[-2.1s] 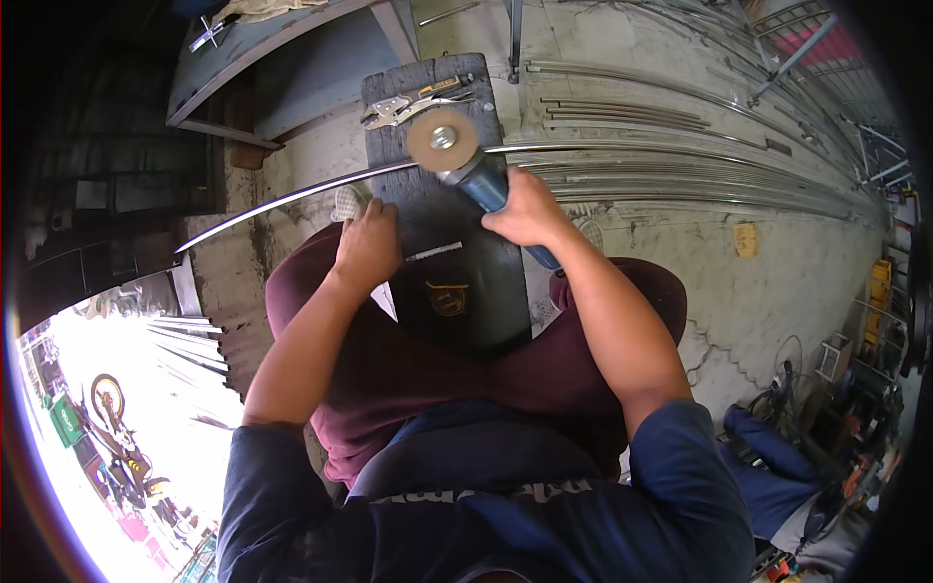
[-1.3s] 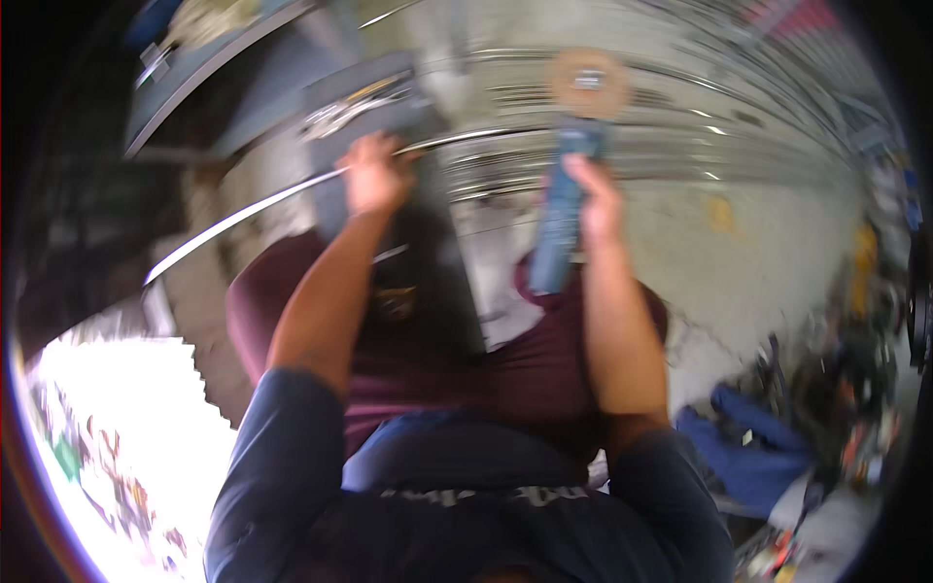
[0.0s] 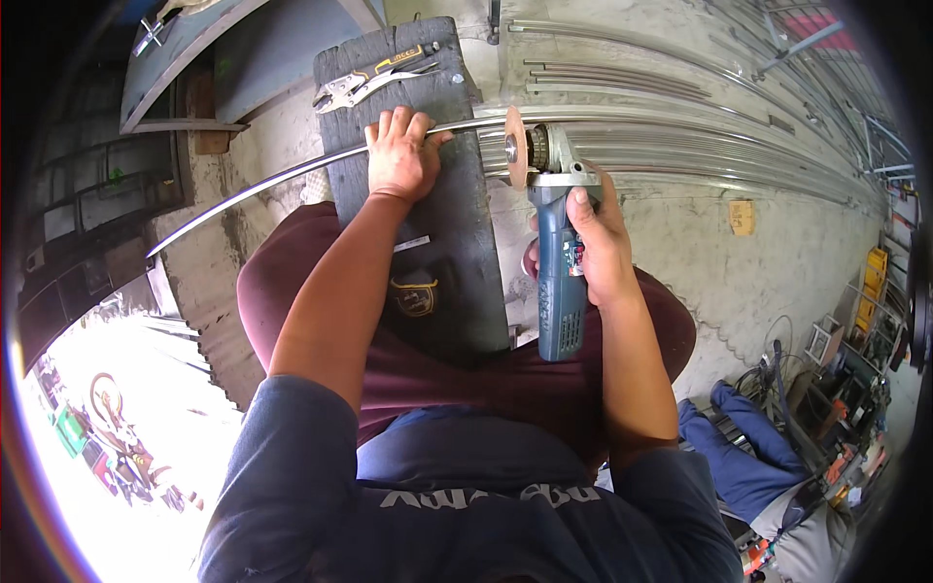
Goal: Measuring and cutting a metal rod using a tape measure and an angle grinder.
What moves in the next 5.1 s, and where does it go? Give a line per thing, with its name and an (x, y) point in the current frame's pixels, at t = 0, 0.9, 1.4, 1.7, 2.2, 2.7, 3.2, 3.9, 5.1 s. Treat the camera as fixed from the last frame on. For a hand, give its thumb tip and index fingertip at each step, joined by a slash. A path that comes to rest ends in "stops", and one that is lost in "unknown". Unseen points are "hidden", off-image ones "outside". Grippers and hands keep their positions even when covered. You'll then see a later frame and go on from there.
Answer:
blue angle grinder: (558, 233) (545, 220) stops
right hand: (579, 183)/(566, 171) (523, 203)/(548, 165) (519, 202)/(545, 165) (519, 201)/(547, 163) stops

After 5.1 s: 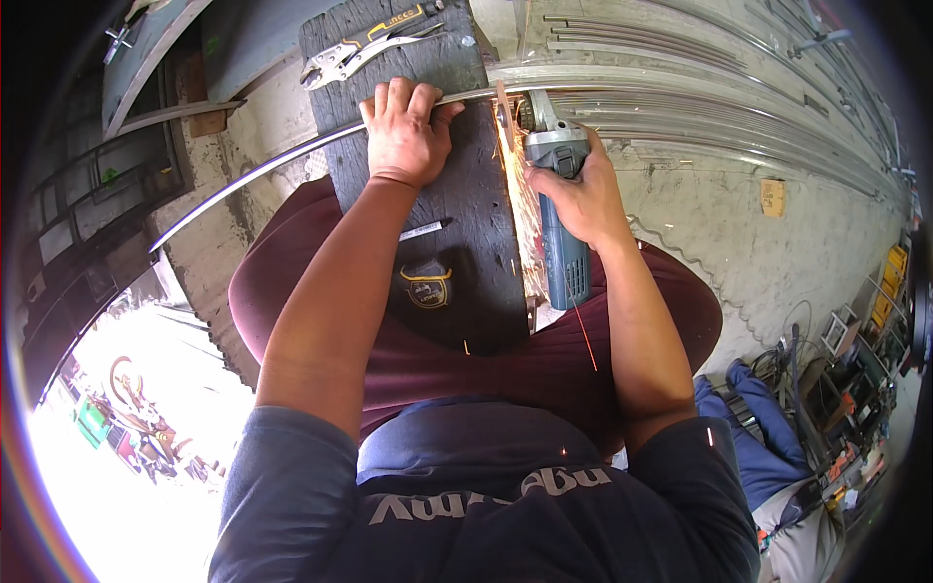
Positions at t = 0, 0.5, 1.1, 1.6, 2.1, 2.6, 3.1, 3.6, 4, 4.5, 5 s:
blue angle grinder: (560, 197) (559, 195) (562, 196) (562, 195) (561, 196) (563, 197) (560, 197) (566, 191) (590, 184) (566, 184) (544, 163)
shiny metal rod: (335, 134) (337, 134) (338, 133) (336, 133) (331, 136) (326, 139) (322, 139) (326, 137) (309, 155) (301, 180) (297, 140)
right hand: (534, 172)/(565, 130) (533, 171)/(564, 130) (534, 172)/(564, 133) (534, 169)/(561, 134) (535, 170)/(560, 136) (536, 169)/(562, 132) (533, 171)/(555, 138) (541, 163)/(561, 133) (567, 160)/(611, 118) (541, 170)/(592, 108) (523, 144)/(580, 93)

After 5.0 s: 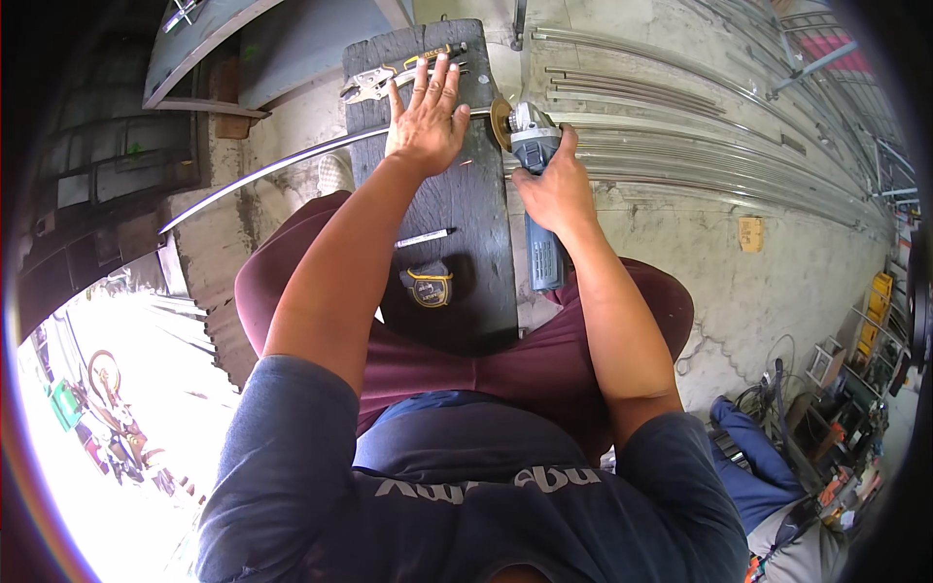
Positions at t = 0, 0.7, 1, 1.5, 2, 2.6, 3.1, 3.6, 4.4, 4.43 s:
blue angle grinder: (538, 189) (583, 179) (637, 182) (616, 202) (589, 207) (672, 252) (682, 244) (667, 242) (670, 212) (662, 209)
shiny metal rod: (329, 144) (335, 154) (322, 163) (326, 180) (341, 169) (330, 191) stops
long shiny metal rod: hidden hidden hidden hidden hidden hidden hidden (639, 139) (720, 137) (717, 121)
left hand: (464, 107)/(452, 66) (450, 124)/(437, 81) (408, 148)/(394, 107) (436, 168)/(410, 122) (465, 141)/(454, 103) (543, 192)/(540, 183) (530, 156)/(527, 132) (517, 148)/(517, 133) (593, 119)/(577, 117) (604, 117)/(594, 113)
right hand: (521, 171)/(571, 131) (595, 137)/(588, 129) (652, 138)/(631, 130) (628, 155)/(611, 159) (601, 147)/(584, 159) (702, 206)/(689, 212) (706, 211)/(682, 214) (685, 214)/(659, 220) (700, 183)/(658, 174) (709, 190)/(660, 175)

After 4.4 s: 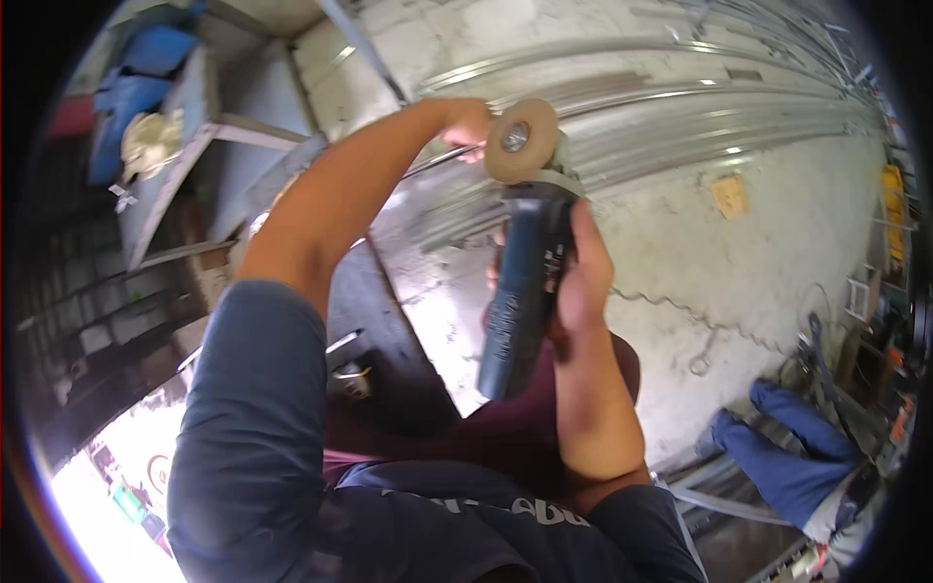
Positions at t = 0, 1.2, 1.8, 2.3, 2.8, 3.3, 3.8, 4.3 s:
blue angle grinder: (528, 255) (389, 336) (395, 323) (392, 324) (396, 323) (397, 324) (407, 312) (465, 257)
long shiny metal rod: (620, 96) (631, 132) (621, 122) (610, 116) (610, 112) (614, 109) (636, 95) (303, 413)
left hand: (494, 154)/(486, 154) (534, 141)/(491, 179) (515, 133)/(480, 169) (505, 144)/(466, 167) (501, 179)/(461, 141) (475, 177)/(448, 136) (451, 125)/(468, 114) (183, 411)/(176, 375)
right hand: (583, 205)/(517, 215) (359, 369)/(362, 261) (362, 344)/(378, 240) (359, 347)/(370, 240) (362, 347)/(374, 238) (362, 348)/(376, 237) (387, 324)/(389, 226) (436, 231)/(426, 236)

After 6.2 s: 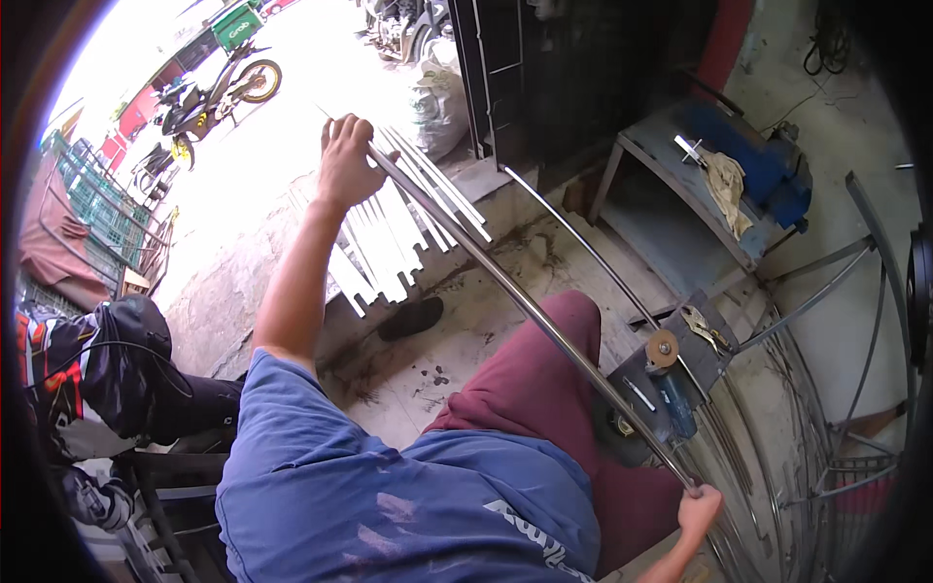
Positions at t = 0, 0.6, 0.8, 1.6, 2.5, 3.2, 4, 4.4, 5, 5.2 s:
long shiny metal rod: (547, 324) (553, 370) (560, 399) (584, 390) (569, 363) (569, 363) (563, 373) (560, 374) (564, 392) (564, 392)
white marker pen: (640, 395) (640, 395) (640, 395) (633, 385) (715, 445) (708, 449) (639, 419) (619, 402) (659, 434) (653, 444)
yellow and black tape measure: (622, 423) (622, 423) (622, 423) (622, 423) (622, 423) (622, 423) (622, 423) (617, 435) (647, 424) (644, 425)
left hand: (391, 149)/(371, 143) (438, 250)/(443, 245) (411, 222)/(411, 216) (525, 341)/(554, 311) (635, 423)/(648, 417) (650, 445)/(651, 434) (597, 417)/(591, 398) (558, 377)/(544, 365) (639, 427)/(640, 407) (624, 422)/(625, 408)
right hand: (691, 489)/(694, 504) (626, 464)/(628, 446) (616, 467)/(617, 450) (643, 393)/(640, 394) (708, 453)/(704, 436) (705, 448)/(694, 440) (634, 429)/(637, 414) (612, 427)/(615, 407) (616, 438)/(659, 412) (614, 443)/(655, 424)

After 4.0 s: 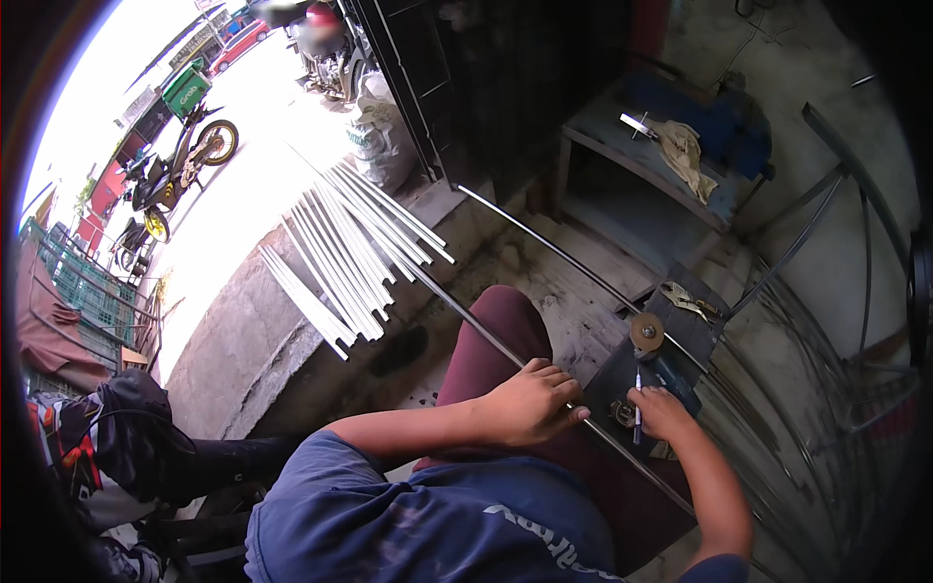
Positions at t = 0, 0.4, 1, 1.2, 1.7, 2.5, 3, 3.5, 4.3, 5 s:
long shiny metal rod: (542, 379) (542, 380) (553, 396) stops
white marker pen: (637, 407) (615, 393) (645, 424) (641, 436) (719, 458) (722, 473) (695, 480) (684, 475) (692, 470) (678, 458)
yellow and black tape measure: (624, 414) (619, 426) (630, 416) (628, 419) (718, 459) (707, 470) (689, 466) (688, 457) (692, 451) (681, 453)
left hand: (583, 416)/(574, 399) (536, 384)/(521, 374) (626, 419)/(625, 398) (606, 418)/(608, 403) (338, 202)/(353, 206) (376, 200)/(386, 208) (361, 196)/(369, 204) (355, 198)/(365, 200) (351, 200)/(362, 203) (366, 211)/(360, 213)
right hand: (635, 417)/(635, 402) (615, 419)/(613, 399) (605, 435)/(642, 401) (604, 441)/(642, 413) (706, 459)/(718, 449) (710, 471)/(726, 461) (688, 466)/(699, 465) (686, 454)/(697, 452) (694, 448)/(705, 442) (659, 454)/(681, 448)

